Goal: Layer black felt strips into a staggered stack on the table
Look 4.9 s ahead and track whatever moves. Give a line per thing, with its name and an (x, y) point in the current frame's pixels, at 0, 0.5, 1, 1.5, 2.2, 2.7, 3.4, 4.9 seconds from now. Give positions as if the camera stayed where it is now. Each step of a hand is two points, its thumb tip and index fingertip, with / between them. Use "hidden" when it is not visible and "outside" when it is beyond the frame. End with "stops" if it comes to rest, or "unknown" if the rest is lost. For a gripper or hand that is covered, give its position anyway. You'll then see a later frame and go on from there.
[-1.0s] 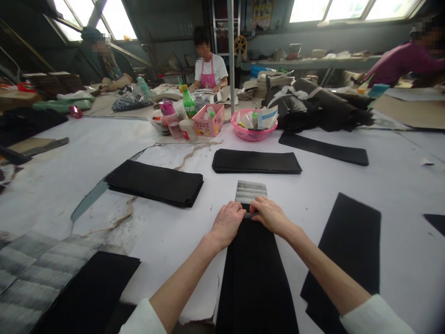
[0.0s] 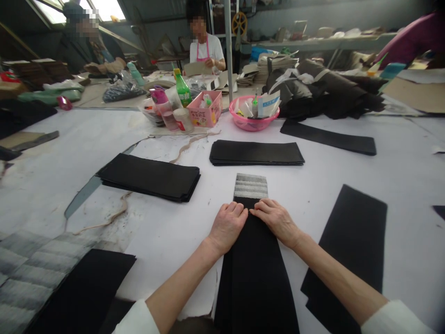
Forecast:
black felt strip with folded end: (260, 272) (261, 273) (262, 272) (262, 272) (263, 276) (265, 279) stops
left hand: (244, 215)/(247, 213) (244, 217)/(250, 211) (244, 218)/(251, 209) (242, 216)/(246, 212) (239, 217)/(244, 211) (237, 218)/(242, 212) (235, 221)/(241, 214) (230, 223)/(240, 216)
right hand: (256, 214)/(249, 213) (257, 215)/(252, 215) (260, 214)/(254, 213) (262, 215)/(256, 214) (261, 215)/(255, 212) (265, 215)/(260, 213) (268, 216)/(262, 214) (278, 221)/(269, 216)

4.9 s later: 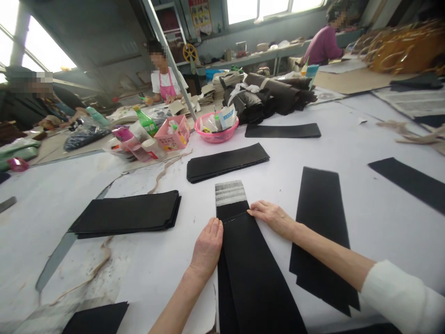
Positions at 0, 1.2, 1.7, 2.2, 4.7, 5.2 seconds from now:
black felt strip with folded end: (256, 275) (255, 269) (255, 270) (253, 268) (236, 188) (226, 158)
left hand: (216, 233)/(223, 223) (228, 228)/(232, 218) (218, 233)/(224, 223) (217, 235)/(223, 225) (193, 208)/(194, 204) (196, 163)/(191, 162)
right hand: (255, 216)/(248, 214) (248, 220)/(238, 212) (258, 217)/(246, 209) (256, 220)/(241, 211) (289, 145)/(288, 149) (262, 147)/(266, 152)

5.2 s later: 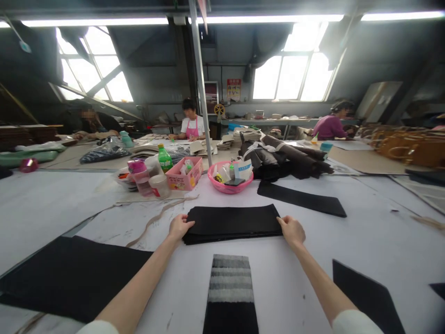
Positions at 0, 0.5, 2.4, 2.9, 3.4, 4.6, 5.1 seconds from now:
stack of black felt strips: (234, 227) (235, 223) (176, 204) (14, 314) hidden hidden hidden
left hand: (199, 218)/(192, 214) (201, 228)/(204, 218) (118, 151)/(130, 147) unknown
right hand: (278, 216)/(281, 223) (271, 222)/(281, 223) (192, 239)/(201, 242) (168, 306)/(179, 294) unknown

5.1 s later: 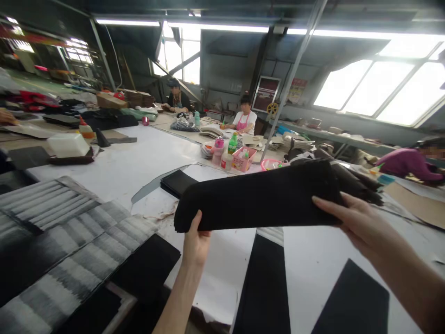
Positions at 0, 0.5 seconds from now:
stack of black felt strips: (257, 199) (240, 220)
left hand: (201, 213)/(195, 205) (195, 196)/(187, 191)
right hand: (312, 198)/(308, 190) (270, 228)/(268, 226)

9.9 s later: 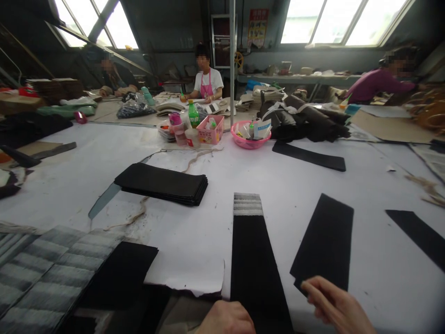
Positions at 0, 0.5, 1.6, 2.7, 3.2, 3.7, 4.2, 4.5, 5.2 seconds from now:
left hand: outside outside (244, 223)/(240, 208) (243, 221)/(245, 224) (247, 216)/(241, 203) (246, 211)/(240, 204) (240, 210)/(241, 211) stops

